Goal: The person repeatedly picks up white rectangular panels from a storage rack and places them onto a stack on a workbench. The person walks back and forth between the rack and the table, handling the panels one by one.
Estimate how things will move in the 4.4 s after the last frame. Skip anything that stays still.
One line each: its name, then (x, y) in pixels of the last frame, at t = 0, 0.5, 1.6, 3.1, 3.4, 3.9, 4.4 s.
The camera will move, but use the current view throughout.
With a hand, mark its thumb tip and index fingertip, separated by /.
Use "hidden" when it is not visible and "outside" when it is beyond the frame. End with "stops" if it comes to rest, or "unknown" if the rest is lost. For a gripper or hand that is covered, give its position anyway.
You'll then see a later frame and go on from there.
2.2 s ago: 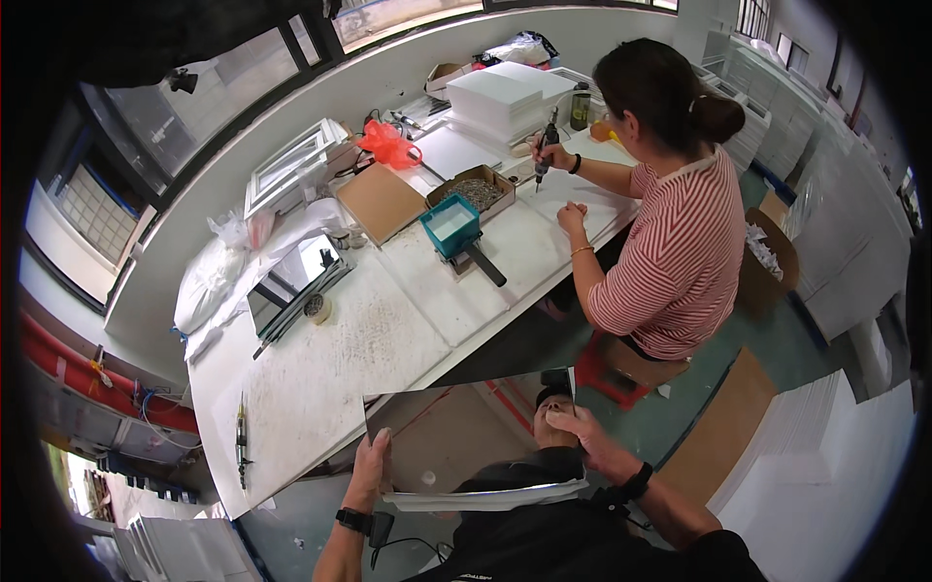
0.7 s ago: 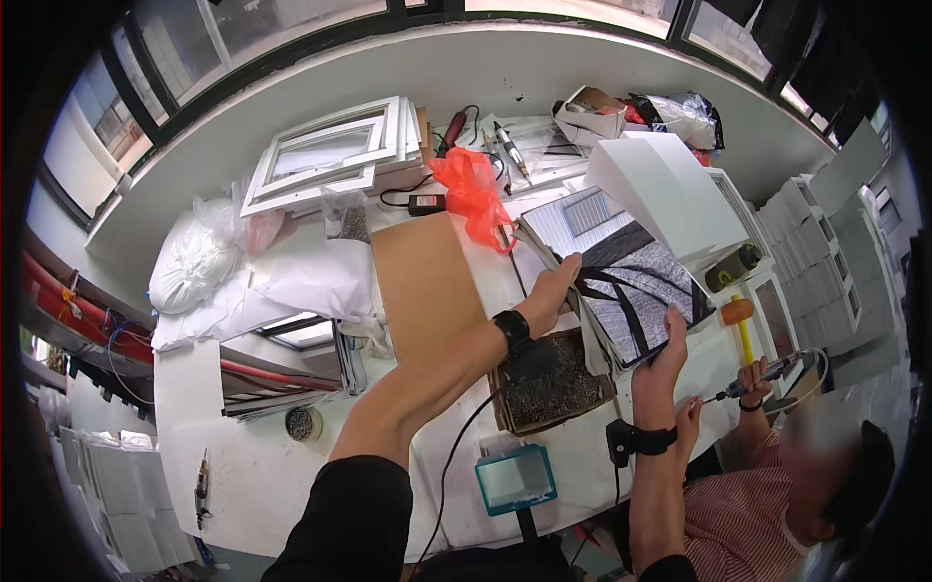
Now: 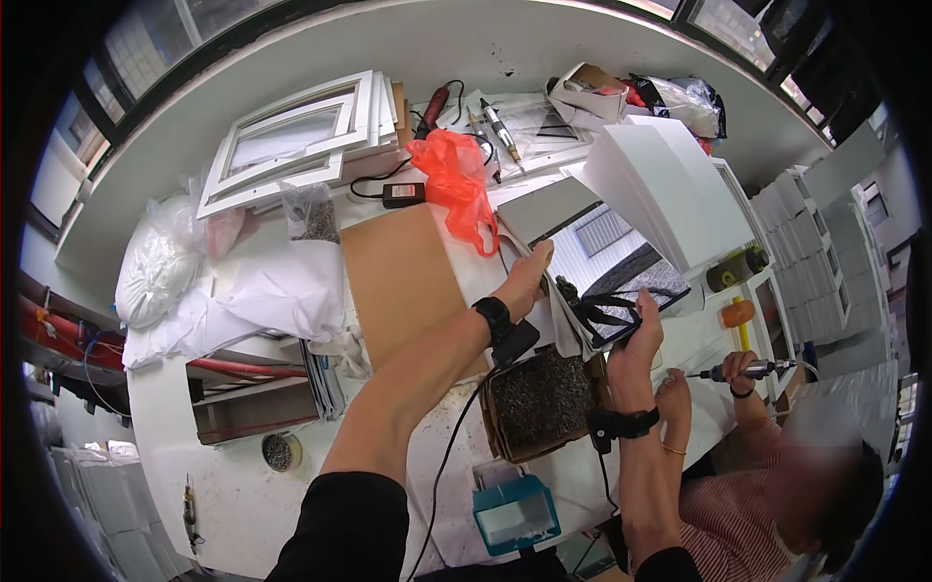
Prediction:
stack of mirror panels: (590, 262) (572, 246) (547, 255) stops
teal glue applicator with black handle: (517, 518) (517, 518) (517, 518) (509, 516) (504, 513) (419, 466) (414, 470)
left hand: (551, 243)/(558, 256) (534, 219)/(535, 236) (517, 226)/(511, 244) (434, 525)/(436, 519) (471, 556)/(468, 551) (437, 561)/(434, 554) (417, 526)/(384, 503)
right hand: (644, 291)/(638, 289) (622, 274)/(617, 273) (607, 304)/(610, 303) (543, 553)/(545, 532) (507, 553)/(518, 536) (406, 514)/(425, 501) (396, 511)/(416, 502)

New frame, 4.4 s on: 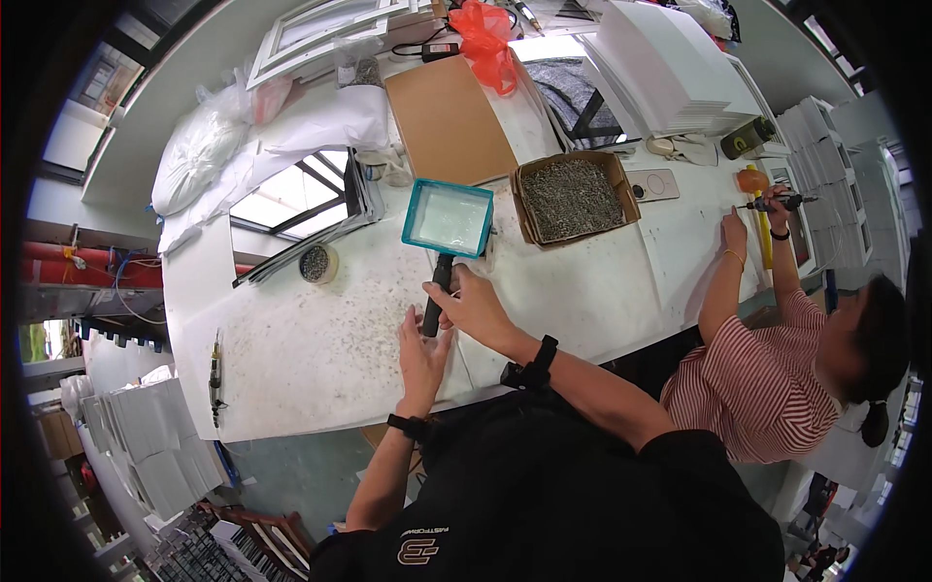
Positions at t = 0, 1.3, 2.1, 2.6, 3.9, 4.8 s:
left hand: (446, 337)/(414, 309) (486, 275)/(432, 257) (470, 295)/(450, 268) (467, 450)/(469, 451) (422, 549)/(427, 545) (288, 549)/(294, 545)
right hand: (427, 287)/(448, 288) (445, 287)/(460, 296) (428, 271)/(436, 278) (467, 417)/(477, 420) (306, 499)/(300, 490) (219, 500)/(223, 495)

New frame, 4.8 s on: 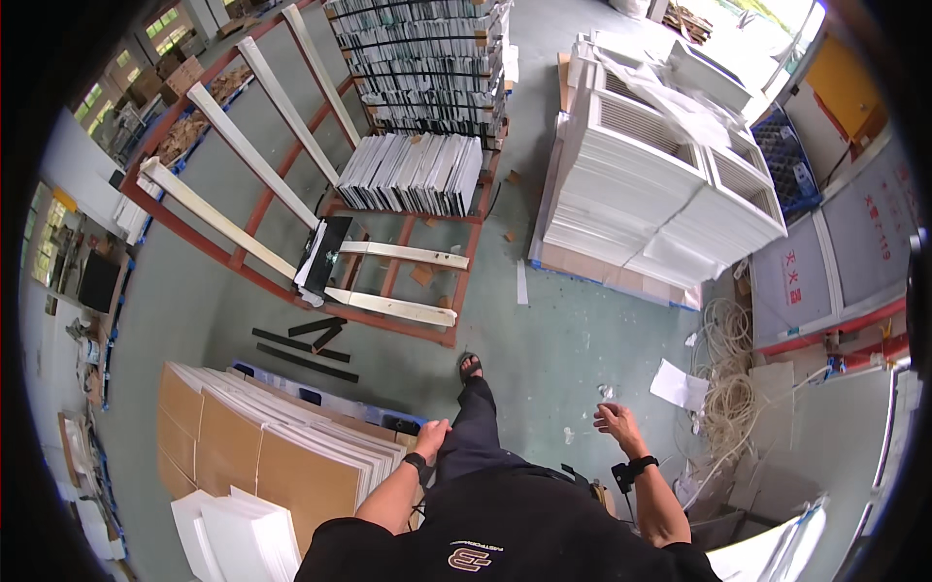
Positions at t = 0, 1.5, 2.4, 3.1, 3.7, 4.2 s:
stack of mirror panels with white paper cover: (472, 175) (471, 173) (479, 173) (477, 174) (488, 184) (498, 189)
left hand: (446, 421)/(447, 429) (457, 207)/(464, 217) (462, 204)/(467, 215) (459, 204)/(462, 216) (465, 215)/(473, 220) (475, 221)/(489, 226)
right hand: (601, 406)/(598, 407) (476, 144)/(480, 147) (480, 146)/(484, 152) (479, 147)/(483, 154) (484, 159)/(491, 162) (488, 166)/(502, 170)

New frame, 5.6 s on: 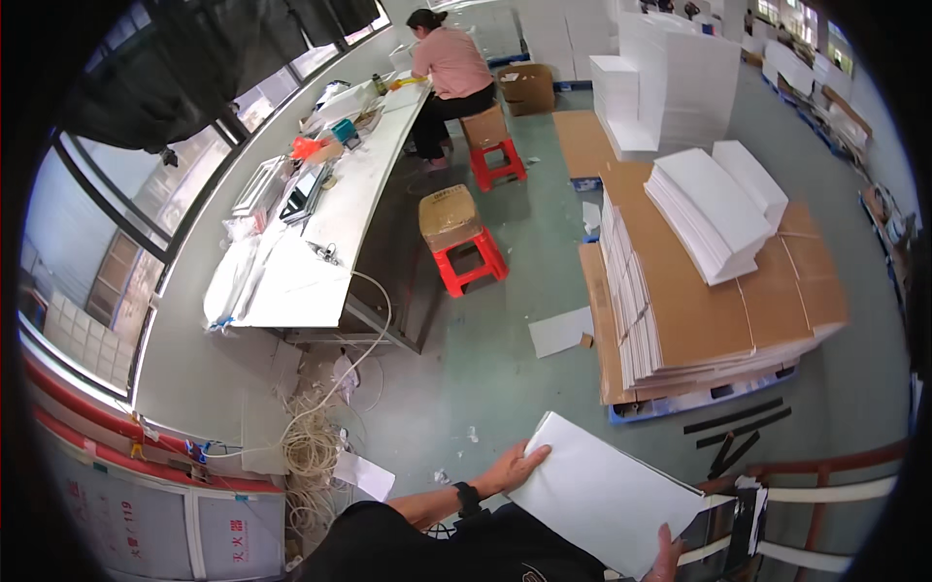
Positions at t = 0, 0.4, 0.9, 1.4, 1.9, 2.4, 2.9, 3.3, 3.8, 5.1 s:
stack of mirror panels with white paper cover: (604, 492) (584, 403) (571, 283) (515, 188) (487, 144) (452, 104) (396, 79) (359, 94) (335, 116) (335, 129)
left hand: (547, 449)/(545, 450) (506, 391)/(505, 401) (503, 294)/(505, 313) (469, 210)/(473, 228) (449, 166)/(455, 179) (409, 109)/(418, 118) (393, 81)/(393, 88) (353, 99)/(354, 104) (326, 121)/(329, 126) (306, 155)/(300, 162)
right hand: (656, 537)/(659, 521) (654, 401)/(650, 397) (625, 259)/(625, 265) (556, 166)/(562, 175) (515, 122)/(519, 132) (480, 90)/(479, 102) (425, 68)/(421, 77) (380, 81)/(380, 88) (348, 102)/(350, 108) (350, 117)/(353, 125)

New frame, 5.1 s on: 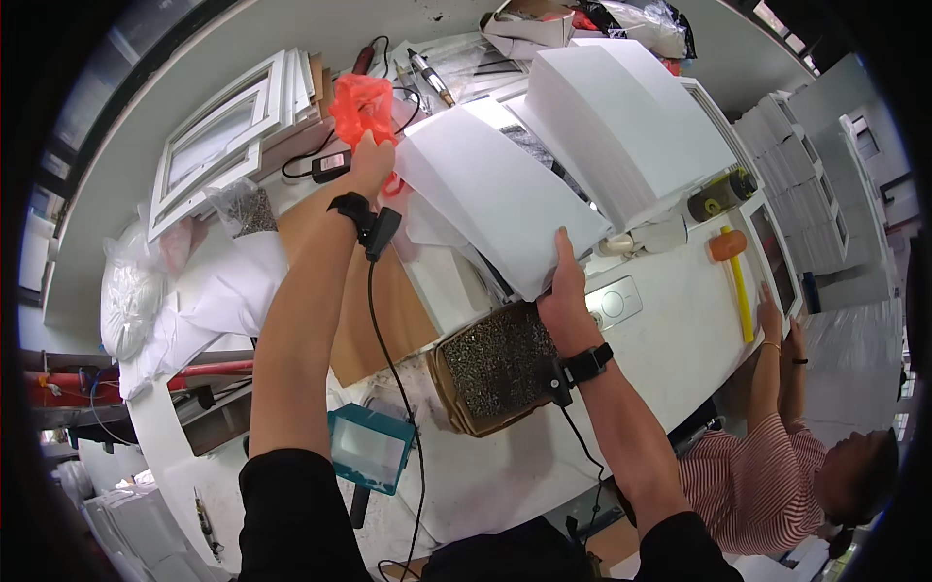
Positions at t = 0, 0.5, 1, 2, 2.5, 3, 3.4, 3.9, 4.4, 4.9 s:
teal glue applicator with black handle: (368, 448) (368, 448) (368, 448) (368, 448) (325, 480) (368, 494) (446, 536) (624, 508) (720, 397) (718, 483)
left hand: (382, 143)/(366, 129) (372, 145)/(359, 139) (346, 212)/(346, 181) (126, 518)/(118, 440) (344, 487)/(327, 461) (371, 485)/(356, 462) (444, 508)/(425, 488) (574, 489)/(559, 469) (673, 394)/(659, 376) (550, 528)/(546, 517)
right hand: (564, 231)/(548, 234) (553, 246)/(560, 275) (525, 456)/(524, 469) (388, 467)/(394, 433) (428, 437)/(419, 416) (457, 447)/(451, 426) (518, 499)/(510, 481) (600, 546)/(596, 536) (639, 544)/(637, 533) (562, 572)/(549, 563)

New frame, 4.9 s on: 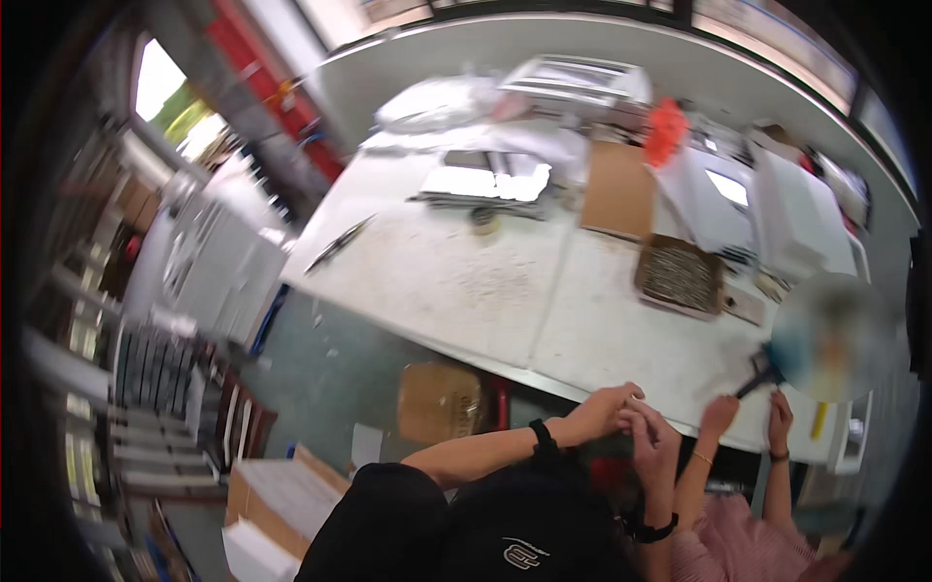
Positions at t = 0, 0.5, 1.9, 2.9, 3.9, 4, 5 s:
left hand: (633, 406)/(636, 397) (383, 510)/(391, 510) (290, 432)/(297, 434) (200, 387)/(204, 386) (213, 384)/(222, 388) (213, 384)/(221, 388) (224, 381)/(228, 379)
right hand: (634, 417)/(630, 402) (378, 465)/(375, 455) (240, 342)/(243, 340) (186, 352)/(189, 351) (201, 363)/(206, 362) stops

